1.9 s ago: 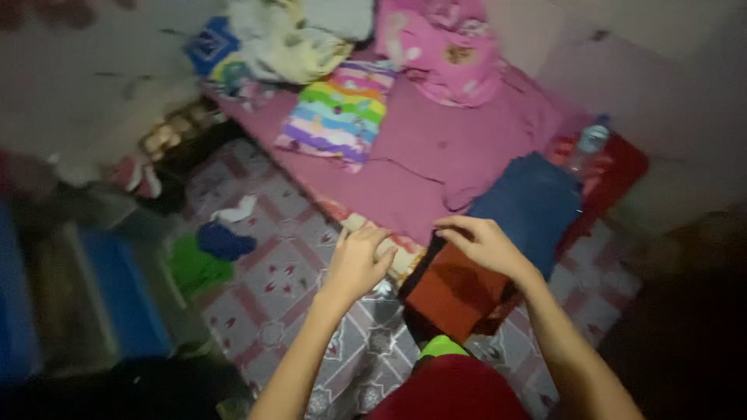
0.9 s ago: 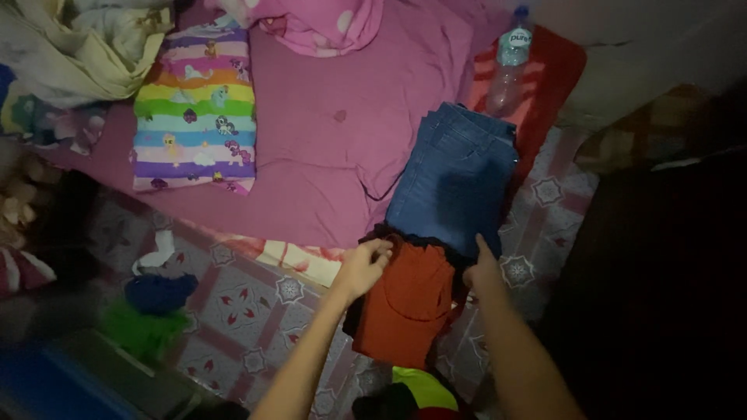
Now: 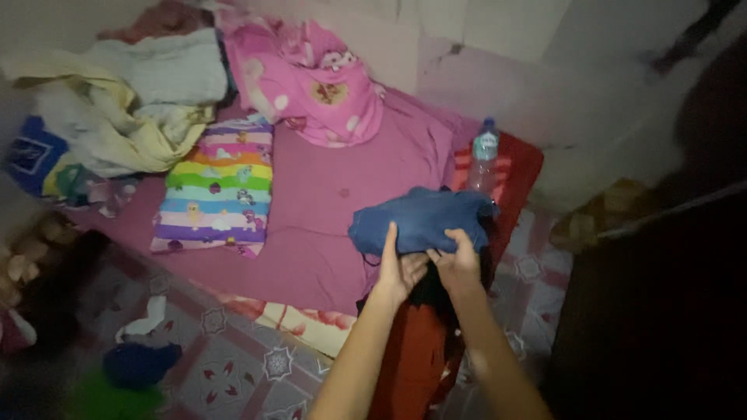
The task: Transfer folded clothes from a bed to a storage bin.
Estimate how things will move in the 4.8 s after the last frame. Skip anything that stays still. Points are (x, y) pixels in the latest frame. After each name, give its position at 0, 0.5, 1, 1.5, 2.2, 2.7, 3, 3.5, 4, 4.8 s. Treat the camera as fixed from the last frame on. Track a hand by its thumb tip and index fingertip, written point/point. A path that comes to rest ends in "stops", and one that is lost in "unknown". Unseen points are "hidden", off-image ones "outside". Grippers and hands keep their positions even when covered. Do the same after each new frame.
folded blue jeans: (423, 222) (349, 257) (230, 415) outside hidden hidden hidden hidden hidden hidden
left hand: (392, 226)/(413, 247) (341, 230)/(341, 226) (212, 338)/(222, 306) outside unknown
right hand: (449, 231)/(451, 220) (410, 317)/(395, 319) (306, 304)/(286, 221) outside unknown

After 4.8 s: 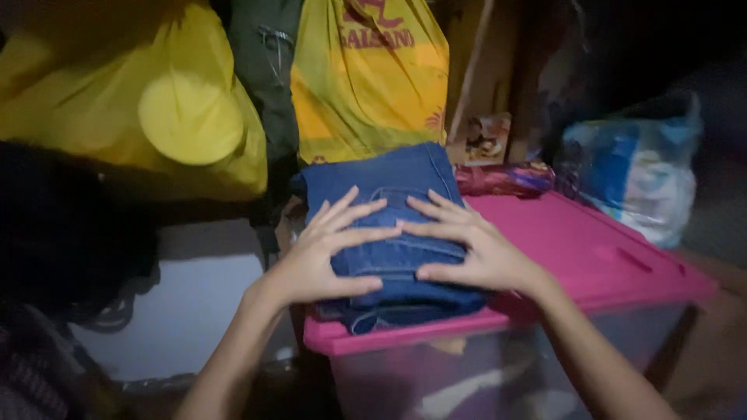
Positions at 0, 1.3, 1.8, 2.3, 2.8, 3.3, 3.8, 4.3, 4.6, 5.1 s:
left hand: (379, 291)/(394, 235) outside outside unknown
right hand: (421, 282)/(403, 229) outside unknown

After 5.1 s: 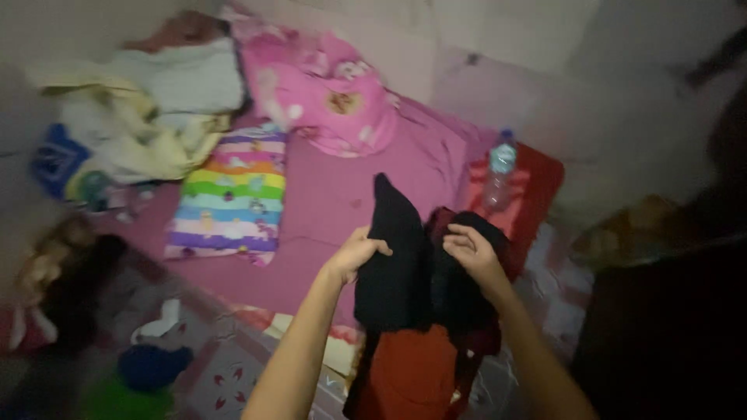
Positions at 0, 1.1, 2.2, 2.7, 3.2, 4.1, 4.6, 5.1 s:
folded black shorts: (392, 259) outside hidden hidden hidden hidden hidden hidden
left hand: (388, 251)/(395, 235) outside/(191, 417) unknown
right hand: (448, 245)/(450, 228) (246, 404)/(194, 327) unknown

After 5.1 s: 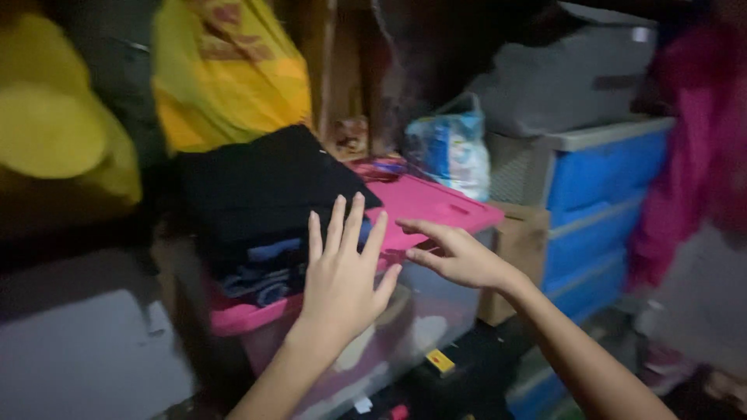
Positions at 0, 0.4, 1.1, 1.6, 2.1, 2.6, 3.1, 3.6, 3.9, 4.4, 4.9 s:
left hand: (396, 269)/(381, 212) (528, 313)/(520, 275) outside outside outside outside outside outside outside outside outside
right hand: (409, 254)/(396, 218) (545, 304)/(527, 276) outside outside outside outside outside outside outside outside outside

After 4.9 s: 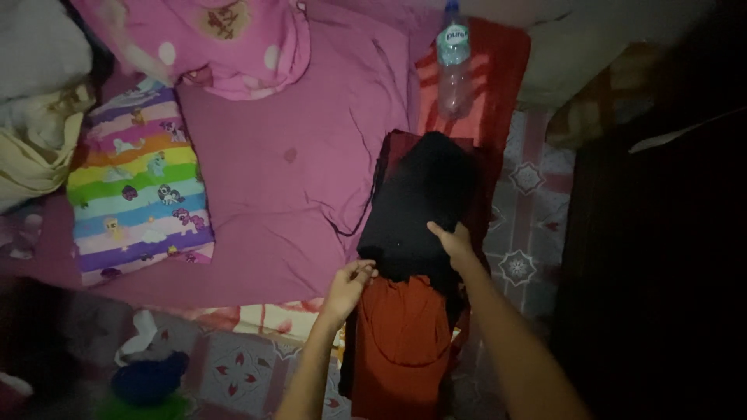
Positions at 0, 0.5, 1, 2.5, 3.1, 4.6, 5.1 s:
folded black garment: (420, 208) (432, 191) (282, 319) outside hidden hidden hidden
left hand: (368, 269)/(375, 263) (344, 267)/(346, 256) (182, 325)/(40, 267) unknown
right hand: (428, 221)/(448, 216) (450, 201)/(454, 181) (361, 254)/(345, 230) outside unknown

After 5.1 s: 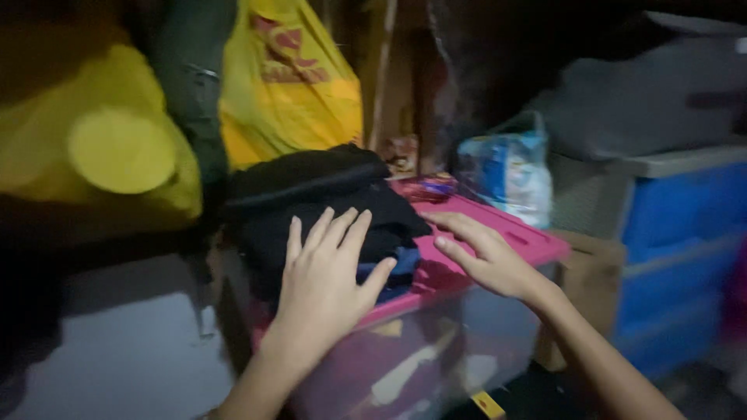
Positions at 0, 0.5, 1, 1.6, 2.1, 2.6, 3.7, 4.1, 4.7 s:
left hand: (389, 264)/(364, 214) (576, 348)/(569, 308) outside outside outside outside outside outside outside
right hand: (440, 244)/(428, 215) (640, 340)/(619, 300) outside outside outside outside unknown

